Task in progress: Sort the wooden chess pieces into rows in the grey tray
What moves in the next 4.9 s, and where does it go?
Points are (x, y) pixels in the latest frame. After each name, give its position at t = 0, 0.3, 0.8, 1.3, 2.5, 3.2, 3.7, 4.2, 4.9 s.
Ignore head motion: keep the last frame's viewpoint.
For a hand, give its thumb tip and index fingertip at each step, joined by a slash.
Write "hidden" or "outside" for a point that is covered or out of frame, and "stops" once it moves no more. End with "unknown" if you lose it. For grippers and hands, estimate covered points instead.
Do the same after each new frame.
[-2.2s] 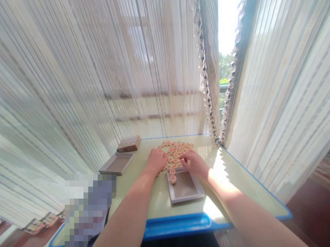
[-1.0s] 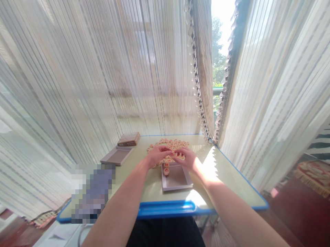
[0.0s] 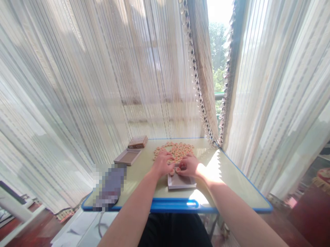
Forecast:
round wooden chess piece with red character: (178, 170) (178, 170) (178, 173) (177, 176) (175, 180) (173, 179) stops
left hand: (173, 163)/(175, 161) (172, 165)/(174, 162) (167, 162)/(168, 160) (171, 170)/(172, 167) (167, 176)/(167, 176) (167, 176)/(166, 177) (167, 178)/(168, 175) (167, 178)/(168, 174) (164, 180)/(168, 173)
right hand: (178, 171)/(181, 170) (179, 171)/(179, 170) (178, 174)/(179, 172) (177, 177)/(178, 175) (175, 183)/(175, 178) (174, 181)/(175, 178) (173, 181)/(176, 180) (174, 180)/(176, 180) (178, 169)/(175, 171)

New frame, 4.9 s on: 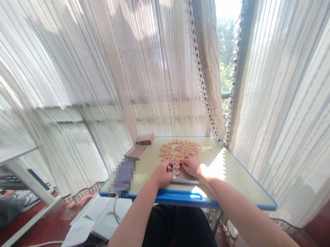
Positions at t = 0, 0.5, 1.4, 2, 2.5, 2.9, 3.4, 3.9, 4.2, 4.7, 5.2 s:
left hand: (170, 173)/(174, 168) (168, 173)/(174, 168) (175, 144)/(175, 143) (176, 141)/(178, 143) (180, 141)/(181, 142) (184, 143)/(184, 145) (182, 144)/(183, 145) (181, 143)/(183, 145) (180, 143)/(182, 146) stops
right hand: (183, 165)/(180, 166) (184, 165)/(181, 166) (194, 150)/(191, 150) (193, 149)/(191, 149) (190, 140)/(189, 141) (192, 142)/(189, 141) (193, 145)/(190, 146) (191, 147)/(188, 146) stops

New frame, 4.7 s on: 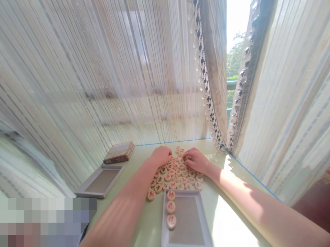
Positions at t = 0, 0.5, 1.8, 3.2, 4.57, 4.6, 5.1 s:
left hand: (172, 156)/(171, 158) (171, 158)/(172, 158) (166, 159)/(169, 157) (162, 153)/(165, 152) (167, 156)/(169, 155) (166, 157)/(170, 156) (162, 162)/(169, 159)
right hand: (188, 160)/(182, 159) (188, 161)/(183, 161) (187, 152)/(186, 155) (181, 191)/(176, 192) (188, 154)/(187, 152) (188, 154)/(187, 152) (186, 155)/(185, 156)

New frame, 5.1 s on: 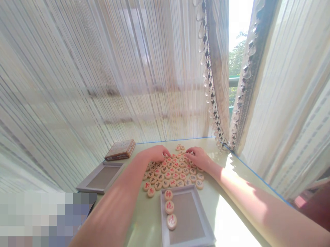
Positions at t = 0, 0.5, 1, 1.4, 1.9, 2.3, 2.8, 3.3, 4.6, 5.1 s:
left hand: (162, 159)/(170, 157) (167, 156)/(169, 156) (166, 154)/(166, 156) (169, 161)/(172, 160) (172, 162)/(174, 161) (171, 162)/(174, 162) (175, 159)/(178, 158) (184, 160)/(184, 162) (183, 156)/(181, 160) (178, 154)/(183, 155)
right hand: (187, 154)/(186, 154) (187, 153)/(188, 145) (186, 153)/(188, 145) (183, 160)/(178, 159) (180, 163)/(176, 161) (181, 160)/(176, 159) (192, 155)/(190, 156) (191, 159)/(188, 160) (190, 156)/(188, 154) (188, 154)/(186, 154)

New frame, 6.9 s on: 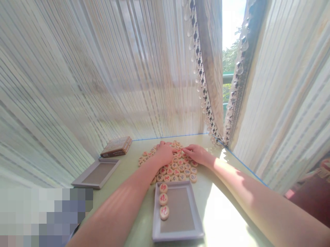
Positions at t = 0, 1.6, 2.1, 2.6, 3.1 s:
left hand: (170, 154)/(178, 152) (168, 158)/(167, 155) (172, 158)/(169, 152) (167, 158)/(167, 155) (173, 159)/(173, 154)

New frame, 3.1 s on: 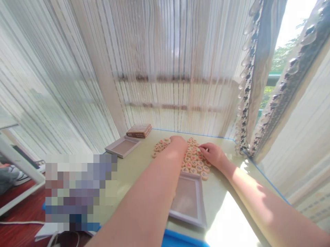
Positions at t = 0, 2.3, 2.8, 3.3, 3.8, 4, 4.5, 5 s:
right hand: (201, 148)/(199, 149) (186, 145)/(187, 144) (189, 145)/(188, 142) (189, 143)/(186, 139) (189, 145)/(184, 145) (191, 142)/(187, 142) (197, 150)/(194, 150) (195, 151)/(192, 152)

